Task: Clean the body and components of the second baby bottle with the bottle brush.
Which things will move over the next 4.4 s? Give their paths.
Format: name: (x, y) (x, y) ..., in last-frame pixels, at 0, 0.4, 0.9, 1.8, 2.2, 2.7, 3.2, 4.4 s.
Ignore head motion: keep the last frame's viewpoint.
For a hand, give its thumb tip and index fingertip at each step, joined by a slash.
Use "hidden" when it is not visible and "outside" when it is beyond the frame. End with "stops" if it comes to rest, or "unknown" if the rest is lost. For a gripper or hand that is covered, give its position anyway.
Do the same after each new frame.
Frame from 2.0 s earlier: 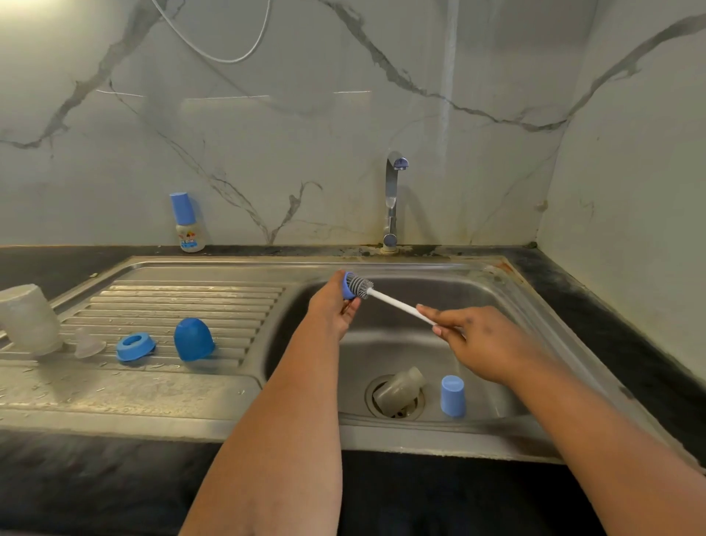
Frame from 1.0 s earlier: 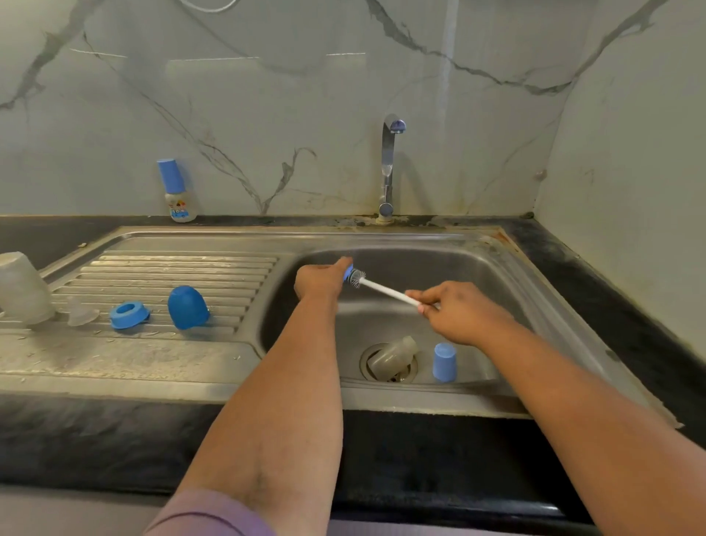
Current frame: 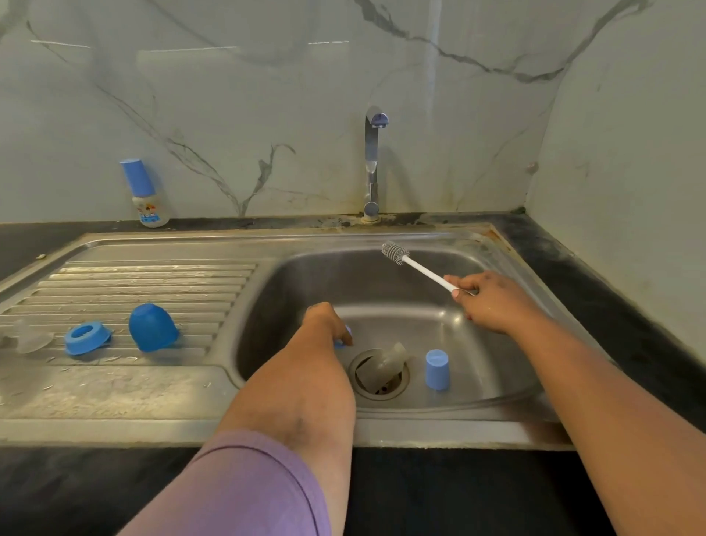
white and grey bottle brush: (448, 286) (468, 272) (479, 267) (403, 286) (385, 295) (379, 301) (390, 293) (388, 301)
small periwinkle screw ring: (343, 337) (339, 345) (334, 356) stops
tall periwinkle bottle cap: (437, 369) (437, 369) (436, 375) (326, 245) (307, 238) (286, 240) (323, 241) (283, 235)
left hand: (350, 338)/(337, 333) (386, 326)/(377, 311) (434, 368)/(448, 348) (314, 236)/(322, 240) (299, 227)/(306, 229) (278, 233)/(281, 231) (310, 231)/(315, 227) (278, 226)/(289, 235)
right hand: (452, 288)/(443, 275) (476, 273)/(466, 261) (491, 265)/(480, 251) (398, 296)/(399, 254) (387, 302)/(374, 274) (382, 308)/(363, 274) (387, 298)/(373, 264) (389, 308)/(370, 274)

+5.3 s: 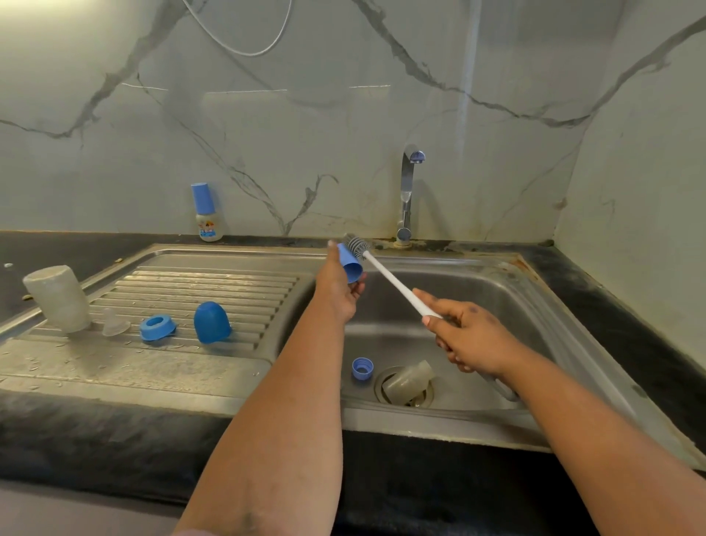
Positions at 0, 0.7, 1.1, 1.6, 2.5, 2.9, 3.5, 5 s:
white and grey bottle brush: (425, 311) (433, 299) (435, 297) (431, 303) (422, 307) (425, 303) (433, 299) (405, 303)
tall periwinkle bottle cap: (349, 262) (369, 251) (370, 251) (376, 259) (349, 255) (362, 254) (368, 259) (328, 271)
left hand: (340, 243)/(351, 258) (365, 239)/(365, 254) (364, 242)/(362, 255) (370, 253)/(370, 258) (361, 249)/(358, 260) (355, 252)/(368, 259) (372, 250)/(372, 262) (336, 262)/(338, 274)
right hand: (425, 315)/(411, 285) (432, 303)/(420, 272) (435, 299)/(426, 271) (430, 308)/(422, 278) (422, 312)/(410, 283) (425, 309)/(414, 279) (433, 302)/(423, 272) (429, 312)/(396, 279)

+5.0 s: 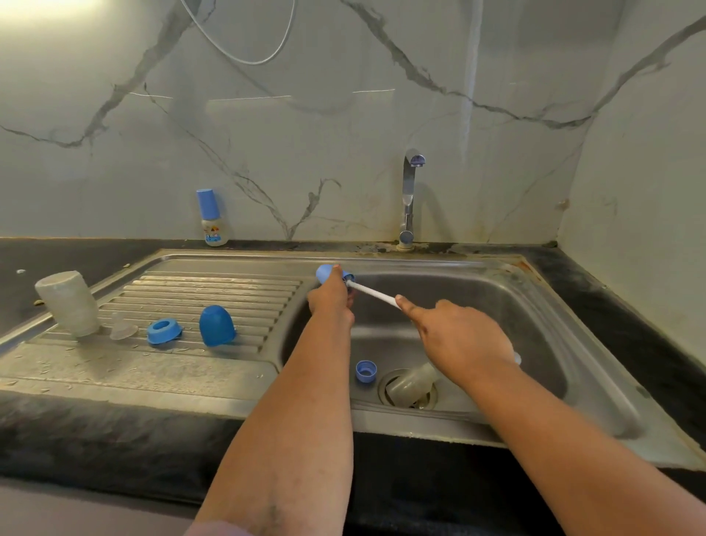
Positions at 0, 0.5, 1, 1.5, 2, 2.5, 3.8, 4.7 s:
white and grey bottle brush: (406, 306) (423, 322) (426, 307) (425, 316) (418, 302) (447, 321) (442, 308) (465, 332)
tall periwinkle bottle cap: (331, 275) (349, 255) (347, 261) (348, 246) (351, 267) (331, 258) (361, 275) (364, 331)
left hand: (339, 266)/(340, 277) (345, 259)/(366, 259) (346, 256)/(358, 263) (349, 248)/(361, 249) (347, 257)/(354, 268) (346, 264)/(332, 260) (371, 282)/(352, 272) (355, 336)/(349, 334)
right hand: (430, 314)/(397, 282) (426, 315)/(409, 301) (432, 307)/(417, 282) (427, 308)/(408, 292) (433, 309)/(415, 282) (459, 322)/(442, 307) (451, 309)/(434, 290) (467, 325)/(458, 315)

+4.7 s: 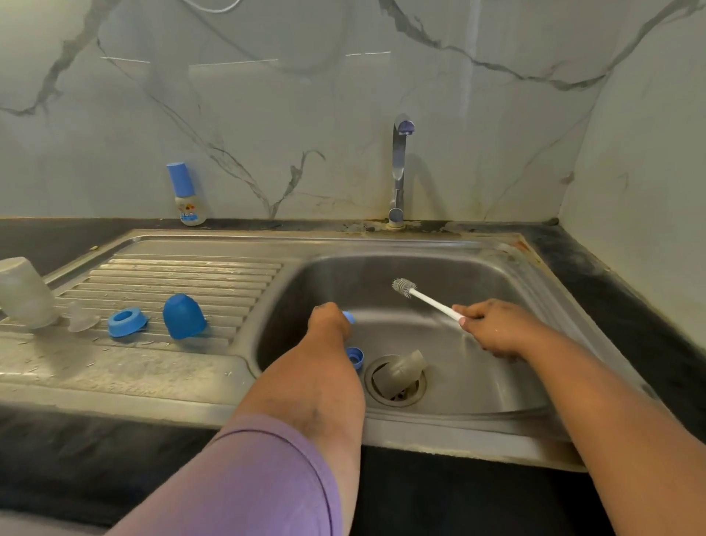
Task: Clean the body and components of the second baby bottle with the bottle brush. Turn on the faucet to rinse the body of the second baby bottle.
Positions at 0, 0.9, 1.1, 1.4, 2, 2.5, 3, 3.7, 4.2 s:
white and grey bottle brush: (458, 317) (648, 316) (686, 343) (683, 357) (618, 304) stops
tall periwinkle bottle cap: (349, 318) (344, 340) stops
small translucent baby bottle body: (400, 374) (400, 374) (400, 374) (400, 374) (400, 374) (399, 374) (399, 291) (371, 276) (379, 251)
left hand: (340, 323)/(334, 319) (522, 312)/(515, 311) (525, 315)/(517, 316) (488, 311)/(485, 315) (347, 285)/(342, 292) (380, 293)/(373, 291) (420, 305)/(400, 269) (365, 257)/(352, 263) (376, 256)/(363, 249)
right hand: (459, 314)/(449, 302) (662, 345)/(646, 301) outside/(682, 334) (703, 386)/(680, 347) (431, 348)/(430, 331) (413, 364)/(410, 354) (403, 284)/(405, 272) (415, 229)/(378, 209) (454, 260)/(447, 241)

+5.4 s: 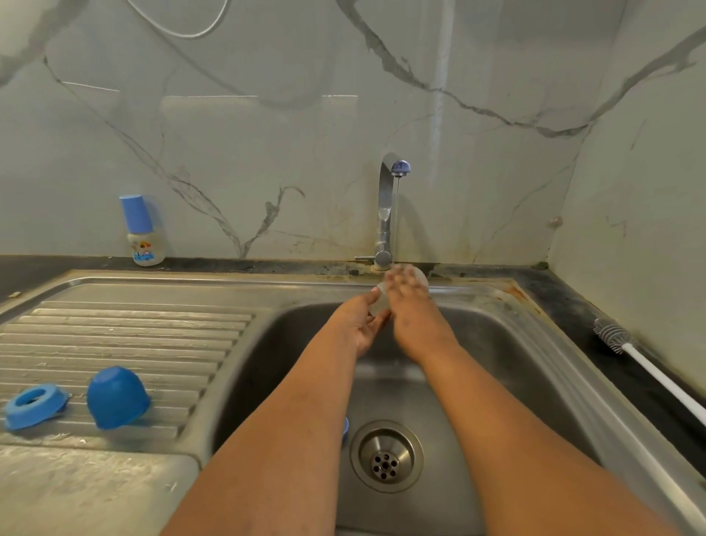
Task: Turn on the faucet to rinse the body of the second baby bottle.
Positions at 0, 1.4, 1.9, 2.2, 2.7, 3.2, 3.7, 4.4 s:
small translucent baby bottle body: (397, 285) (393, 292) (377, 287) (371, 289) (382, 296) (387, 280) stops
left hand: (383, 290)/(391, 296) (382, 294)/(376, 289) (360, 292)/(357, 286) (352, 299)/(356, 302) (371, 293)/(376, 313) (381, 259)/(393, 273) (376, 257)/(391, 270) (368, 260)/(393, 274)
right hand: (396, 302)/(388, 265) (411, 308)/(399, 264) (397, 286)/(396, 267) (389, 282)/(391, 270) (385, 278)/(396, 277) (398, 268)/(404, 268) (396, 275)/(408, 281) (401, 268)/(415, 249)

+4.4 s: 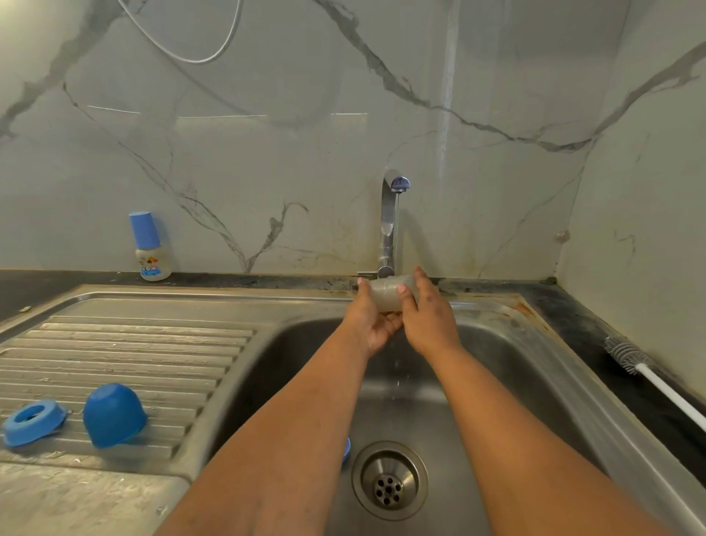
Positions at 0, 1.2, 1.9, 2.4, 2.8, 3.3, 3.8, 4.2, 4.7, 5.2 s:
small translucent baby bottle body: (390, 293) (420, 309) (391, 297) (378, 292) (380, 294) (397, 298) (391, 313) stops
left hand: (370, 276)/(396, 289) (390, 287)/(398, 294) (364, 273)/(370, 281) (370, 275)/(378, 293) (366, 281)/(395, 300) (378, 281)/(398, 305) (406, 323)/(388, 295) (410, 315)/(380, 290) stops
right hand: (403, 283)/(417, 264) (420, 326)/(431, 293) (396, 316)/(410, 298) (410, 299)/(405, 271) (399, 302)/(388, 270) (428, 294)/(421, 273) (420, 326)/(416, 295) (415, 320)/(410, 295) (418, 319)/(407, 297) (418, 321)/(406, 300)

